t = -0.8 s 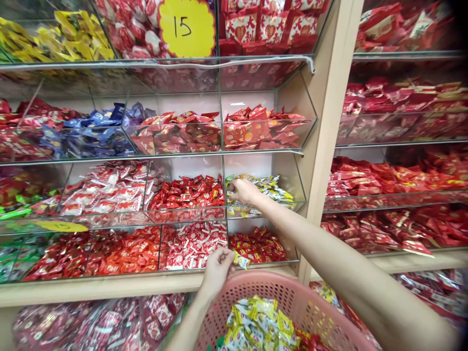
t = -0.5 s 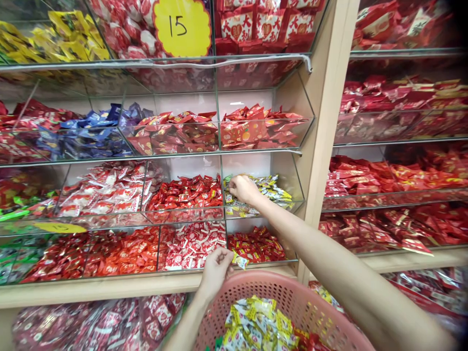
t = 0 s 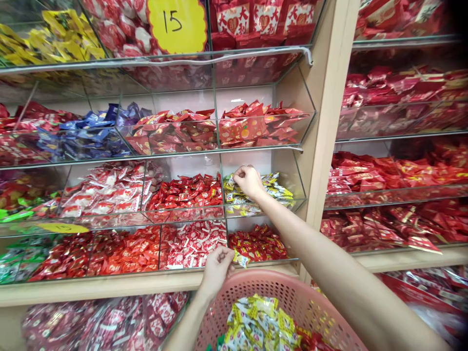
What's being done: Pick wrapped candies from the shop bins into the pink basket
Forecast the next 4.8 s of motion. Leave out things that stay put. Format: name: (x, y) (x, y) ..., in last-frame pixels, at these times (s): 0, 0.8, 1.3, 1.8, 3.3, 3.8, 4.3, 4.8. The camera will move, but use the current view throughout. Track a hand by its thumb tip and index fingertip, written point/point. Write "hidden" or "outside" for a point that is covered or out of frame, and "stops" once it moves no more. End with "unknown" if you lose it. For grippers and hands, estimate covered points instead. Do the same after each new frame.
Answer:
pink perforated plastic basket: (276, 316) (280, 343) (276, 338) (279, 328) (279, 319) (278, 319) (279, 320) (282, 328)
yellow and white wrapped candy: (241, 174) (263, 269) (256, 286) hidden hidden hidden hidden hidden
right hand: (237, 177)/(234, 179) (270, 263)/(268, 270) (267, 280)/(269, 290) (261, 242)/(255, 241) (223, 211)/(230, 204) (220, 207)/(224, 200) unknown

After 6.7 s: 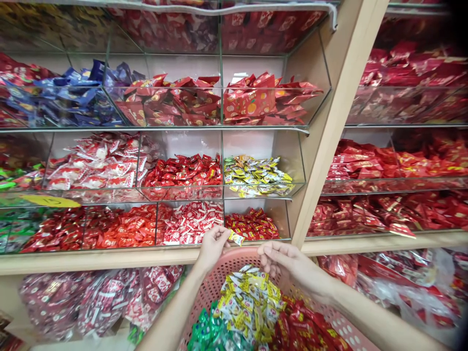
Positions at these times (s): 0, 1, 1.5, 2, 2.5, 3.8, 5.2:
pink perforated plastic basket: (271, 305) (269, 295) (267, 290) (270, 293) (270, 293) (271, 311) (269, 299)
yellow and white wrapped candy: hidden hidden hidden hidden (236, 180) (260, 265) hidden
right hand: (265, 249)/(260, 258) (252, 174)/(249, 174) (244, 183)/(236, 185) unknown

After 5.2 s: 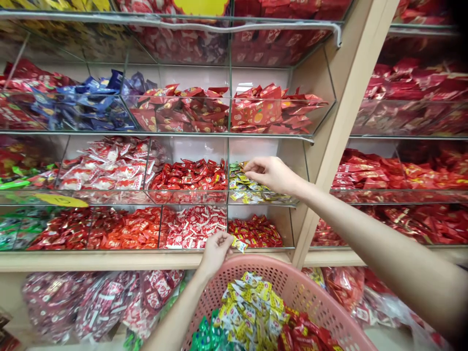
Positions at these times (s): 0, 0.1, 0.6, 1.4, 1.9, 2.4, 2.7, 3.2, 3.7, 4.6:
pink perforated plastic basket: (272, 308) (272, 306) (272, 302) (272, 302) (271, 301) (270, 297) (272, 296) (271, 297) (274, 317) (272, 318)
yellow and white wrapped candy: hidden hidden hidden hidden hidden (242, 182) (261, 161) (279, 198) (263, 259) (261, 272)
right hand: (247, 178)/(245, 179) (244, 179)/(244, 178) (239, 202)/(238, 195) (235, 204)/(241, 198) (236, 206)/(238, 199) (243, 191)/(247, 187) (265, 164)/(264, 172) (284, 200)/(275, 210) (266, 266)/(271, 267) (265, 277)/(274, 289)

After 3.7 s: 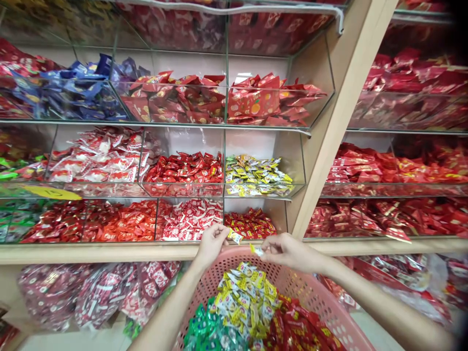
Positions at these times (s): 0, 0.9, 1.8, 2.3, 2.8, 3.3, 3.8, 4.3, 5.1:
yellow and white wrapped candy: (257, 251) (255, 263) (277, 284) hidden hidden hidden hidden hidden hidden
right hand: (260, 257)/(265, 258) (259, 267)/(268, 278) (283, 287)/(288, 294) (272, 281)/(276, 288) (271, 280)/(275, 289) (269, 282)/(272, 288) (274, 275)/(276, 281) (279, 169)/(283, 168) (290, 174)/(284, 173)

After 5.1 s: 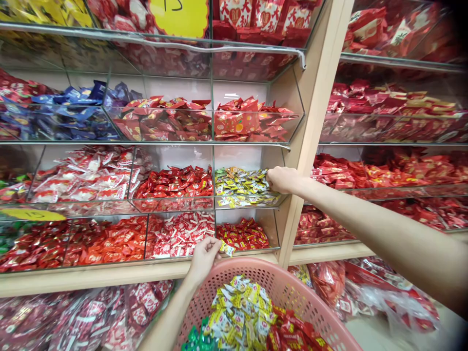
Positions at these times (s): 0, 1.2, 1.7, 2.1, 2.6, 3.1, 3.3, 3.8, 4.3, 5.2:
pink perforated plastic basket: (260, 310) (262, 326) (260, 324) (260, 322) (262, 313) (262, 315) (262, 316) (263, 319) (263, 324) (262, 324)
yellow and white wrapped candy: (265, 175) (261, 271) (255, 279) hidden hidden hidden hidden hidden hidden hidden
yellow and white wrapped candy: hidden hidden hidden hidden hidden hidden hidden (272, 177) (260, 282) (254, 278)
right hand: (276, 185)/(271, 184) (275, 273)/(275, 280) (268, 280)/(268, 287) unknown

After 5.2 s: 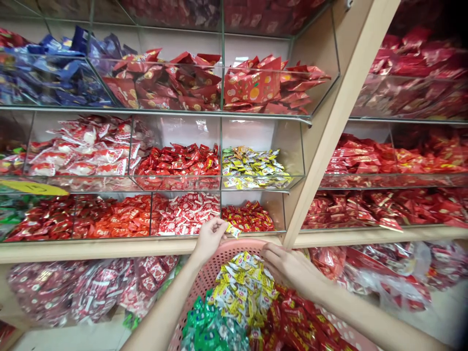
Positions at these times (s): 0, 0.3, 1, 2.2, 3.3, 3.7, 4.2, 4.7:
right hand: (266, 261)/(265, 263) (282, 181)/(278, 178) (282, 173)/(283, 171) (294, 168)/(284, 159) (270, 267)/(252, 260) (269, 260)/(261, 249) (257, 174)/(261, 172) (260, 178)/(257, 174)

